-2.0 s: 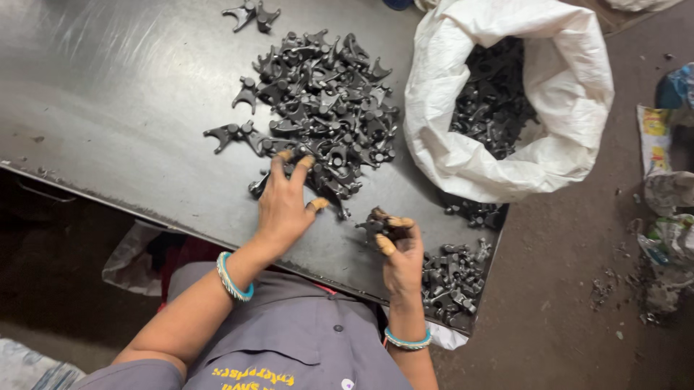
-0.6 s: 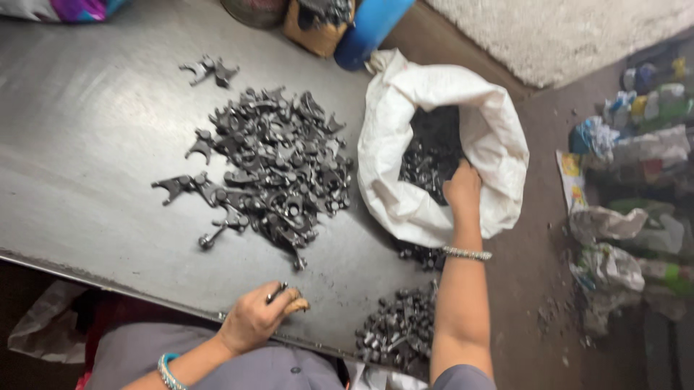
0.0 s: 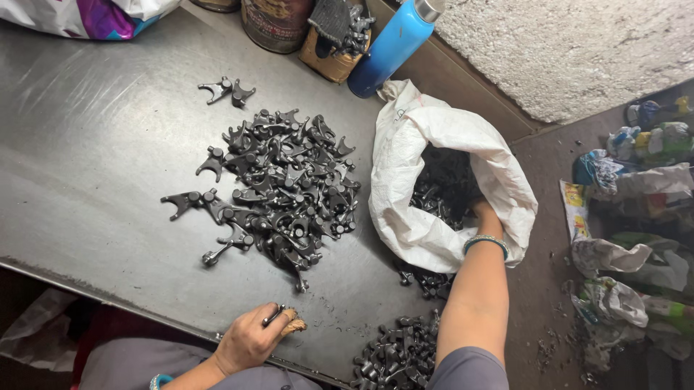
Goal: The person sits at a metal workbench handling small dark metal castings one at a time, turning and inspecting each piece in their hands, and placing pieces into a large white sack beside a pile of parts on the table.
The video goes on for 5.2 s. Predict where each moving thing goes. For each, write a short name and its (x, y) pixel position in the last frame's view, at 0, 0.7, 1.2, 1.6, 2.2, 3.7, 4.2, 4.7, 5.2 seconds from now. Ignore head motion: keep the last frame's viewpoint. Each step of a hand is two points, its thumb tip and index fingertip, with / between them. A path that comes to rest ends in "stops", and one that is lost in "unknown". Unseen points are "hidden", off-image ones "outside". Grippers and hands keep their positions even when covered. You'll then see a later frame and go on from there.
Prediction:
dark metal fork casting: (274, 315) (276, 305) (277, 302) (277, 298) (275, 297) (284, 305) hidden hidden hidden
dark metal fork casting: hidden (387, 276) (340, 300) (341, 301) (340, 308) (322, 295) (355, 297) (338, 293) hidden
handful of dark metal castings: hidden hidden hidden hidden hidden hidden (302, 281) (301, 292) (266, 283)
left hand: (288, 328)/(289, 311) (299, 320)/(294, 309) (290, 318)/(293, 307) (290, 315)/(294, 302) (289, 315)/(292, 302) (309, 315)/(297, 277) (313, 272)/(307, 261) (304, 268)/(314, 272) (268, 253)/(280, 255)
right hand: (458, 196)/(459, 197) (401, 275)/(404, 266) (378, 314)/(384, 299) (346, 301)/(354, 286) (335, 315)/(355, 293) (335, 315)/(347, 300) (367, 303)/(359, 289) (353, 292)/(344, 290) (312, 280)/(324, 271)

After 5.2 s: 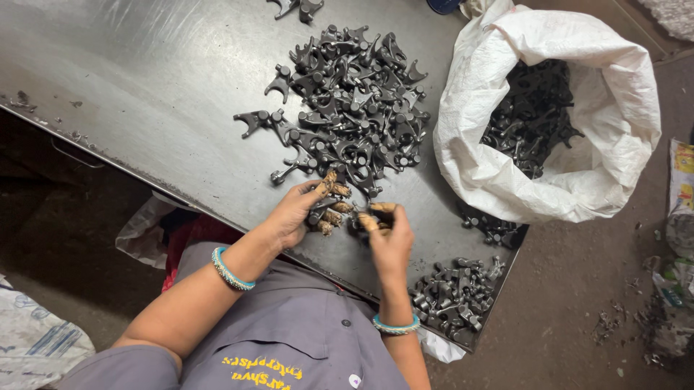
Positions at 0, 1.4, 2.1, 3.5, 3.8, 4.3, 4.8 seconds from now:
handful of dark metal castings: (324, 211) (340, 217) (340, 211) hidden hidden hidden hidden
dark metal fork casting: hidden hidden hidden (388, 162) (386, 153) (410, 207) (360, 223)
left hand: (327, 183)/(338, 187) (337, 185)/(359, 197) (333, 176)/(360, 189) (351, 141)/(355, 115) (294, 196)/(298, 151) (352, 197)/(338, 174) (325, 171)/(341, 181)
right hand: (367, 214)/(380, 207) (419, 208)/(406, 204) (366, 185)/(382, 175) (387, 175)/(392, 150) (382, 165)/(388, 139) (416, 212)/(422, 193) (360, 233)/(360, 211)

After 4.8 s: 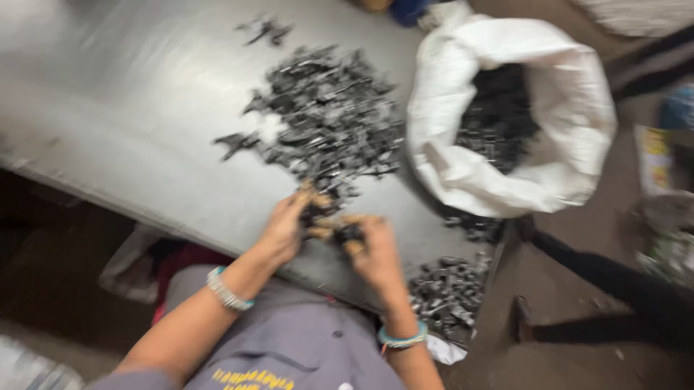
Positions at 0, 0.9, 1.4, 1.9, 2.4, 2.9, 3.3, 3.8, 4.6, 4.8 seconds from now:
pile of dark metal fork castings: (325, 119) (325, 119) (325, 119) (325, 119) (339, 131) (343, 127) (324, 151) (316, 162) (320, 139) (320, 139)
dark metal fork casting: (254, 29) (254, 29) (254, 29) (254, 29) (243, 48) hidden hidden hidden hidden hidden
dark metal fork casting: (348, 233) (329, 222) (345, 222) hidden hidden hidden hidden hidden hidden hidden
left hand: (309, 185)/(325, 193) (330, 202)/(337, 196) (336, 218)/(341, 234) (472, 165)/(474, 111) (338, 33)/(295, 4) (398, 72)/(382, 43) (373, 103)/(358, 81) (400, 94)/(396, 66) (301, 249)/(295, 192) (301, 234)/(302, 183)
right hand: (349, 243)/(347, 220) (338, 225)/(338, 204) (350, 217)/(351, 218) (503, 173)/(523, 170) (368, 159)/(397, 118) (356, 127)/(386, 88) (333, 169)/(375, 126) (372, 209)/(386, 185) (385, 243)/(403, 229) (387, 240)/(409, 228)

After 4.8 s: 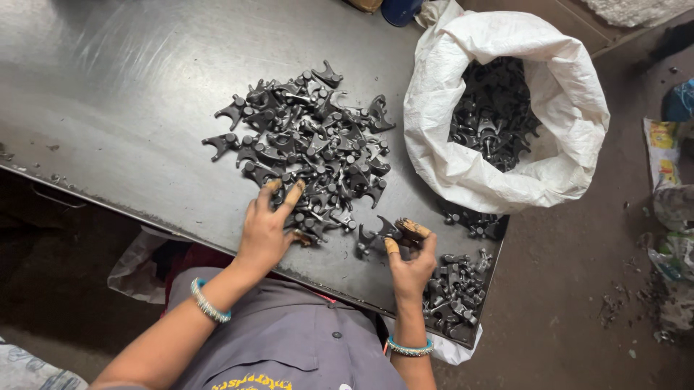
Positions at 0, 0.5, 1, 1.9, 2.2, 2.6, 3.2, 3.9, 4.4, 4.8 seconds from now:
dark metal fork casting: (390, 236) (404, 229) (355, 236) hidden hidden hidden hidden hidden hidden hidden
dark metal fork casting: hidden hidden hidden hidden (370, 216) (384, 223) hidden hidden hidden hidden
dark metal fork casting: hidden hidden hidden hidden hidden hidden (390, 187) (385, 223) hidden hidden
left hand: (301, 235)/(301, 183) (319, 198)/(319, 149) (328, 212)/(348, 217) (344, 220)/(357, 224) (330, 204)/(350, 218) (326, 211)/(343, 217) (340, 218)/(358, 234) (333, 221)/(351, 217) (342, 220)/(366, 230) (328, 216)/(366, 216)
right hand: (388, 239)/(409, 226) (415, 239)/(414, 225) (376, 240)/(385, 230) (405, 239)/(393, 233) (361, 228)/(371, 209) (390, 233)/(391, 223) (374, 194)/(406, 173) (398, 223)/(393, 215) (373, 183)/(387, 166) (385, 185)/(397, 169)

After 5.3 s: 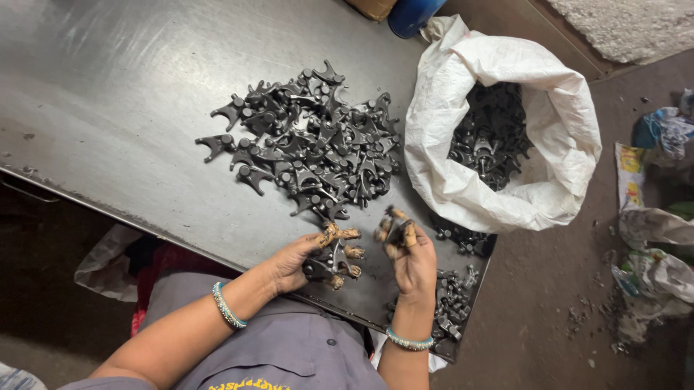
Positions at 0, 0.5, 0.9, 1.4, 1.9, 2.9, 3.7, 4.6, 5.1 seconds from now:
handful of dark metal castings: (327, 262) (332, 264) (334, 269) (330, 266) (329, 267) (323, 262) (325, 244) hidden hidden
dark metal fork casting: hidden (391, 182) (402, 217) (398, 235) hidden hidden hidden hidden hidden
dark metal fork casting: hidden hidden hidden hidden hidden hidden hidden (370, 193) (369, 232)
left hand: (335, 230)/(357, 230) (340, 233)/(363, 235) (341, 238)/(363, 241) (337, 233)/(364, 240) (336, 232)/(357, 236) (331, 226)/(344, 235) (325, 207)/(356, 213) (318, 202)/(323, 183) (333, 211)/(347, 219)
right hand: (407, 226)/(397, 217) (376, 175)/(389, 169) (390, 220)/(420, 212) (408, 228)/(393, 226) (396, 201)/(395, 176) (407, 229)/(397, 221) (383, 241)/(398, 225) (362, 196)/(372, 185) (382, 225)/(381, 212)

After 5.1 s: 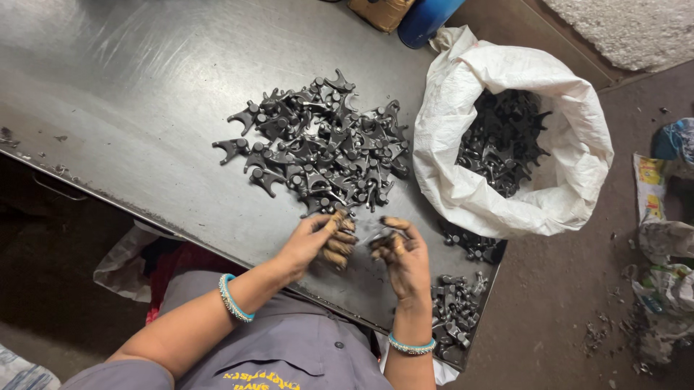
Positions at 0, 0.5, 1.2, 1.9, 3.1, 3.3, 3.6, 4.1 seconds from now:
handful of dark metal castings: hidden (297, 224) (315, 236) (302, 237) (312, 250) (313, 255) (302, 239) (305, 237)
dark metal fork casting: hidden hidden hidden hidden (379, 241) (347, 230) hidden hidden
dark metal fork casting: hidden hidden hidden hidden hidden hidden (357, 232) (470, 245)
left hand: (342, 215)/(356, 224) (323, 225)/(310, 207) (324, 197)/(346, 213) (321, 215)/(325, 215) (326, 217)/(338, 225) (318, 214)/(338, 225) (306, 206)/(318, 210) (307, 205)/(317, 216)
right hand: (390, 231)/(389, 217) (373, 223)/(389, 217) (362, 209)/(375, 190) (422, 236)/(436, 232) (393, 246)/(389, 239) (364, 238)/(368, 229) (351, 232)/(358, 223) (453, 240)/(468, 232)

